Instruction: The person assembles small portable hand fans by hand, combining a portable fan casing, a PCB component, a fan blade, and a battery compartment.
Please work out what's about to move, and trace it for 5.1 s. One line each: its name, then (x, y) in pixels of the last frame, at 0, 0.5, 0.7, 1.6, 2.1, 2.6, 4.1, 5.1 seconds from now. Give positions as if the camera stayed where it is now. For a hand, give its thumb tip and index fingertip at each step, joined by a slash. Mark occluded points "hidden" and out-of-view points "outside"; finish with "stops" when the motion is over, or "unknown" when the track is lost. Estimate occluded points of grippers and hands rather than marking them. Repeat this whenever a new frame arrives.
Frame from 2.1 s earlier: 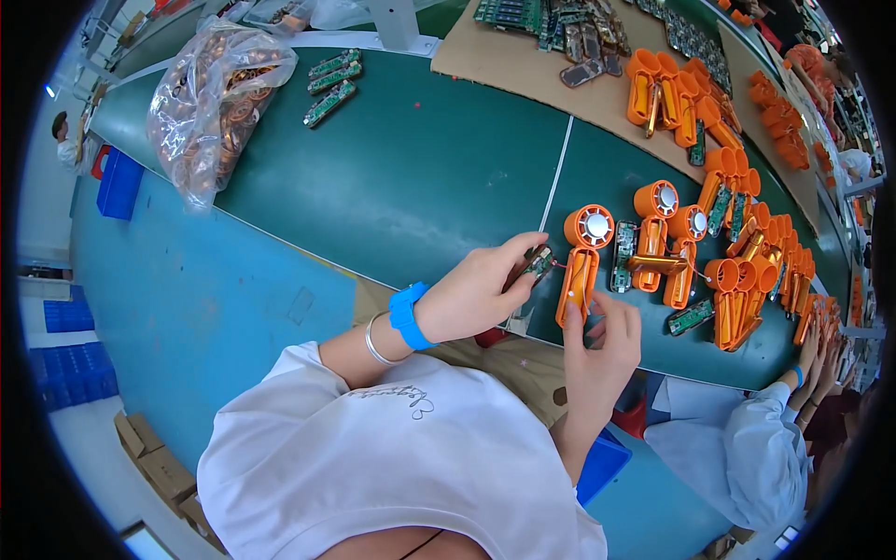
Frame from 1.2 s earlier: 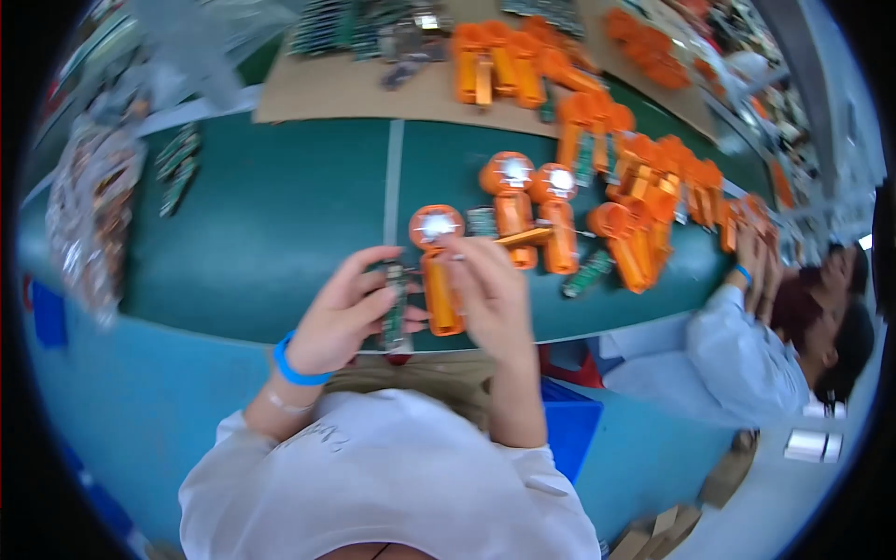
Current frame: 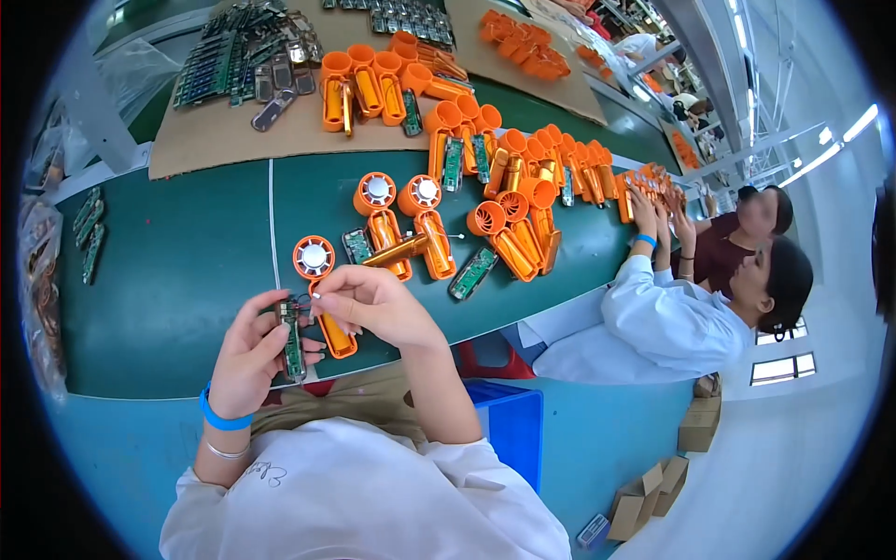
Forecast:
gold cover with wired circuit board: (293, 340) (311, 337) (309, 339) (307, 336) (308, 336) (307, 336) (319, 338) (320, 338)
left hand: (285, 328)/(290, 293) (311, 333)/(310, 289) (309, 335)/(309, 290) (303, 330)/(303, 288) (305, 329)/(304, 288) (304, 327)/(303, 287) (319, 331)/(320, 288) (325, 334)/(326, 285)
right hand: (326, 300)/(319, 299) (326, 320)/(321, 314) (329, 319)/(322, 309) (322, 318)/(318, 310) (326, 321)/(321, 311) (324, 324)/(318, 311) (349, 306)/(340, 297) (343, 314)/(339, 307)

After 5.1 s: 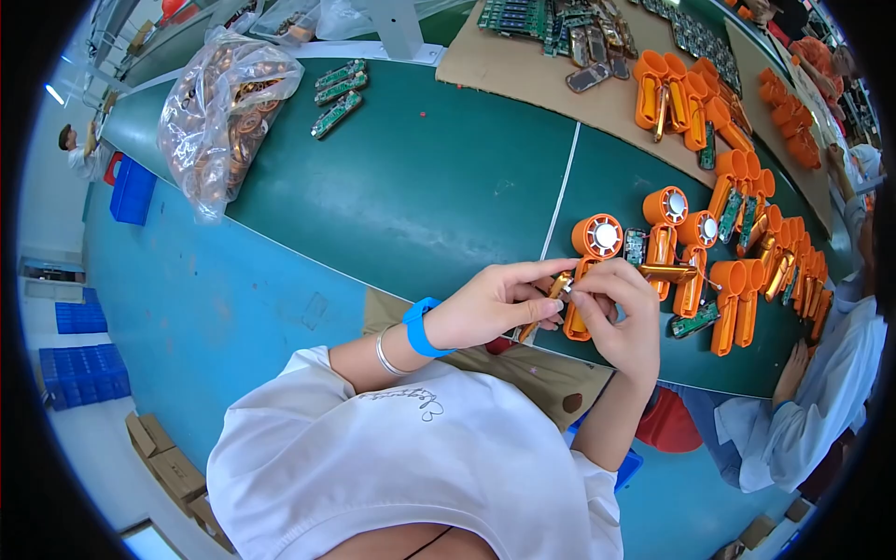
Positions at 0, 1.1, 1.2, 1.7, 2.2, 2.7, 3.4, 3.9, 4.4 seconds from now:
right hand: (579, 296)/(581, 288) (581, 297)/(584, 294) (583, 294)/(586, 289) (622, 326)/(611, 305) (619, 316)/(604, 306) (620, 311)/(611, 302) (583, 279)/(584, 270) stops

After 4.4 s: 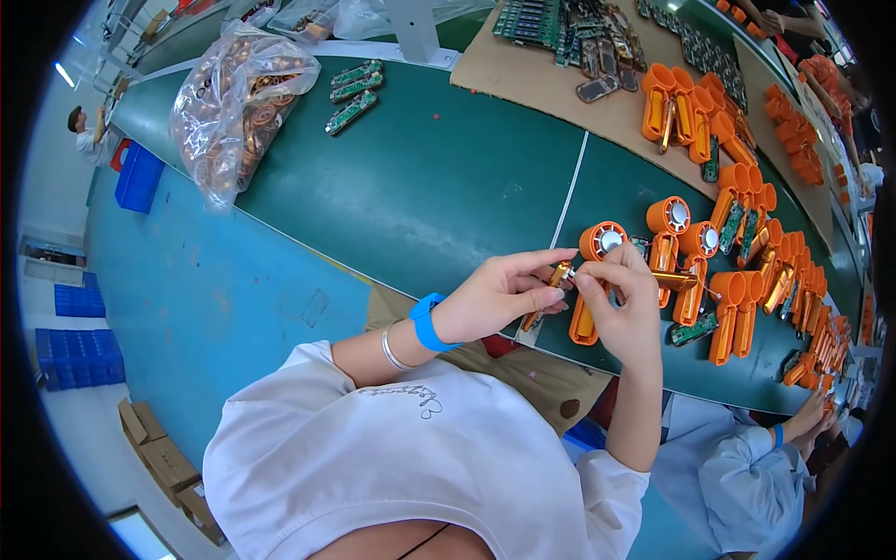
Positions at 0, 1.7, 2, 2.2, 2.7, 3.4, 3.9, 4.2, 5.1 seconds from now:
gold cover with wired circuit board: (546, 295) (569, 302) (552, 297) stops
gold cover with green circuit board: (351, 112) (351, 112) (355, 110) (349, 113) (495, 280) (521, 304) (520, 310) (496, 306) (460, 296)
left hand: (554, 294)/(573, 252) (563, 288)/(575, 243) (358, 125)/(345, 110) (358, 128)/(349, 121) (486, 266)/(560, 283) (522, 281)/(577, 296) (528, 289)/(580, 302) (508, 294)/(571, 299) (484, 297)/(550, 284)
right hand: (583, 280)/(585, 272) (594, 278)/(595, 280) (619, 285)/(622, 277) (616, 284)/(616, 278) (494, 366)/(608, 225) (511, 378)/(636, 235) (515, 386)/(637, 239) (506, 385)/(630, 233) (502, 340)/(526, 278)

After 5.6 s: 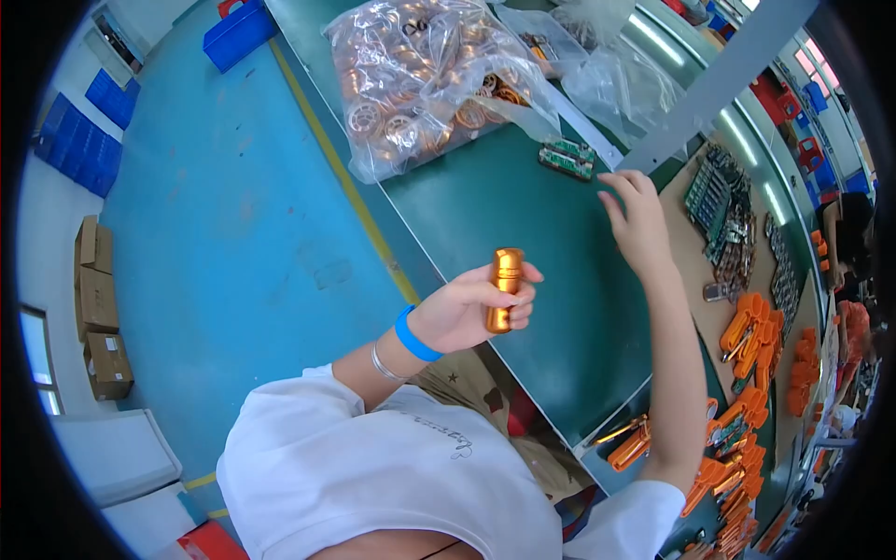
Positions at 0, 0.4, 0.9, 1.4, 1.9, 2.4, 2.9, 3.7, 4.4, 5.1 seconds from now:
gold cover with green circuit board: (504, 290) (469, 271) (554, 375) (565, 393) (560, 389) (560, 400) (556, 417) (558, 425) (609, 333) (778, 485)
gold cover with green circuit board: (564, 164) (570, 178) (601, 392) (612, 411) (604, 406) (594, 415) (598, 426) (609, 430) (567, 188) (567, 188)
left hand: (510, 297)/(537, 277) (496, 272)/(508, 265) (574, 377)/(595, 371) (584, 395)/(602, 386) (579, 400)/(607, 378) (580, 396)/(612, 394) (568, 425)/(620, 398) (574, 431)/(618, 390) (595, 308)/(609, 247) (768, 500)/(779, 488)
right hand: (602, 203)/(604, 183) (591, 193)/(592, 185) (619, 345)/(612, 350) (634, 361)/(624, 362) (627, 367)/(620, 364) (618, 376)/(612, 363) (624, 389)/(617, 372) (649, 382)/(639, 374) (620, 205)/(630, 207) (673, 507)/(681, 508)

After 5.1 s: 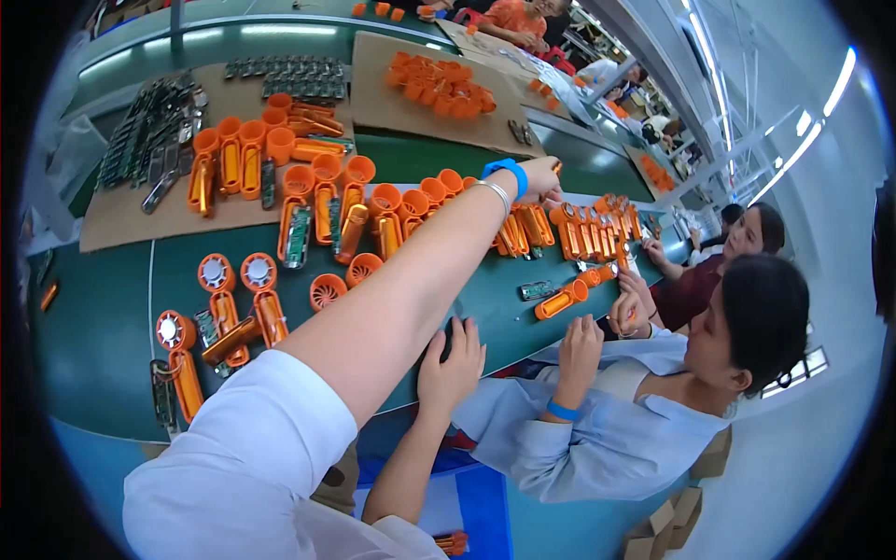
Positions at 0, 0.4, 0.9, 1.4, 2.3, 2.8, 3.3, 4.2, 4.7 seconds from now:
gold cover with green circuit board: (552, 171) (543, 176) (547, 178) (422, 186) (78, 268) hidden hidden hidden (60, 267)
left hand: (563, 192)/(564, 170) (546, 198)/(553, 171) (547, 182)/(558, 182) (552, 203)/(549, 196) (88, 290)/(76, 260) (49, 285)/(45, 263) (55, 294)/(52, 272) (49, 292)/(47, 283) (58, 280)/(52, 276)
right hand: (443, 336)/(459, 322) (437, 340)/(454, 324) (436, 340)/(453, 324) (436, 337)/(455, 321) (470, 322)/(486, 311) (454, 328)/(468, 312) (468, 334)/(482, 318) (470, 330)/(482, 316) (489, 312)/(508, 296)

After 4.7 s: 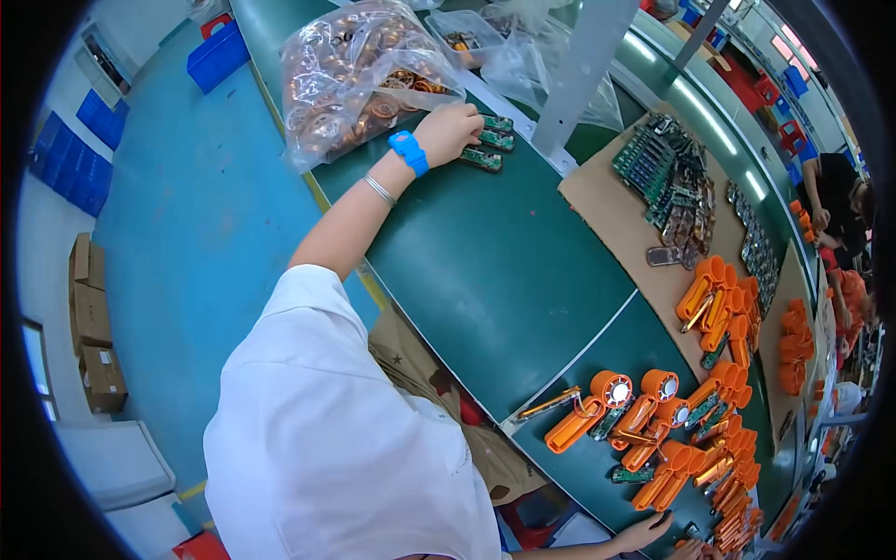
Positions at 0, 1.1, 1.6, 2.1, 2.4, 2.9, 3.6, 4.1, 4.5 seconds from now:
orange fan casing: (589, 412) (589, 412) (589, 412) (589, 412) (589, 412) (588, 404) (576, 388) stops
gold cover with wired circuit board: (547, 405) (547, 405) (547, 405) (547, 405) (547, 405) (562, 390) (546, 409) (562, 419) (592, 426)
gold cover with green circuit board: (491, 139) (736, 493) (734, 510) hidden hidden hidden hidden hidden hidden
left hand: (476, 140)/(475, 131) (569, 411)/(591, 401) (490, 336)/(513, 326) (486, 336)/(510, 327) (512, 355)/(535, 339) (543, 395)/(581, 371) (560, 389)/(571, 382) (558, 393)/(569, 389) (550, 401)/(573, 389)
right hand: (662, 513)/(676, 515) (734, 506)/(735, 491) (735, 511)/(741, 503) (734, 525)/(739, 511) (725, 519)/(724, 506) (541, 419)/(584, 417) (516, 433)/(549, 418) (545, 439)/(574, 432) (592, 447)/(594, 437)

